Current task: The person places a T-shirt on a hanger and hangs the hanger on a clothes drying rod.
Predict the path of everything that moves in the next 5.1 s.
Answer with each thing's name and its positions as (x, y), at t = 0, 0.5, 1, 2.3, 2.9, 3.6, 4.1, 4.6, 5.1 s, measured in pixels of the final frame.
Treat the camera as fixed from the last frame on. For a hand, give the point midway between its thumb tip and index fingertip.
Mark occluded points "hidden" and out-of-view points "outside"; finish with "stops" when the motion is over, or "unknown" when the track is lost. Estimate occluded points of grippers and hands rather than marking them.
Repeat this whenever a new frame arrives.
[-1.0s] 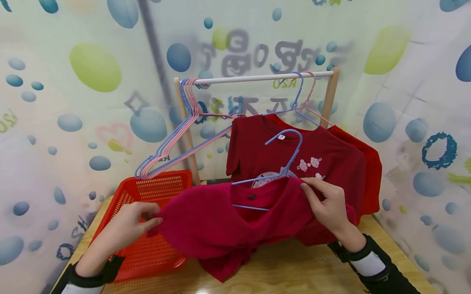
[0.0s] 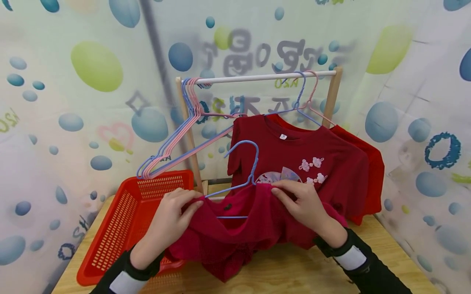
magenta T-shirt: (247, 233) (243, 231) (242, 228) (243, 226) (241, 230) (240, 229) (245, 224) (257, 206) (271, 193)
blue hanger: (250, 180) (240, 174) (231, 173) (224, 174) (232, 173) (241, 173) (263, 164) (287, 144) (293, 122)
left hand: (209, 202) (201, 200) (195, 198) (190, 199) (197, 199) (200, 197) (182, 207) (186, 192) (211, 201)
right hand: (276, 189) (293, 191) (304, 189) (327, 197) (284, 188) (291, 188) (312, 182) (334, 174) (340, 156)

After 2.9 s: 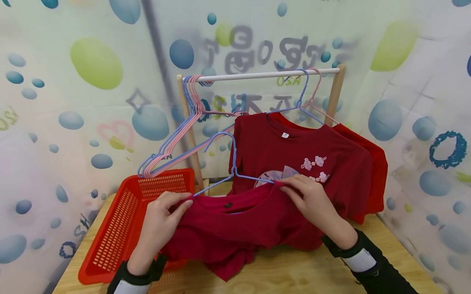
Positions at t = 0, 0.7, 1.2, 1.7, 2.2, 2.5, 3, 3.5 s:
magenta T-shirt: (243, 229) (242, 228) (247, 223) (259, 205) (273, 193) (278, 184) (276, 177) (273, 176)
blue hanger: (234, 172) (243, 172) (265, 163) (289, 143) (295, 121) (294, 108) (291, 95) (284, 98)
left hand: (198, 198) (201, 196) (183, 207) (187, 191) (213, 200) (217, 203) stops
right hand: (286, 187) (293, 187) (314, 181) (337, 174) (343, 155) (338, 141) (334, 121) (329, 119)

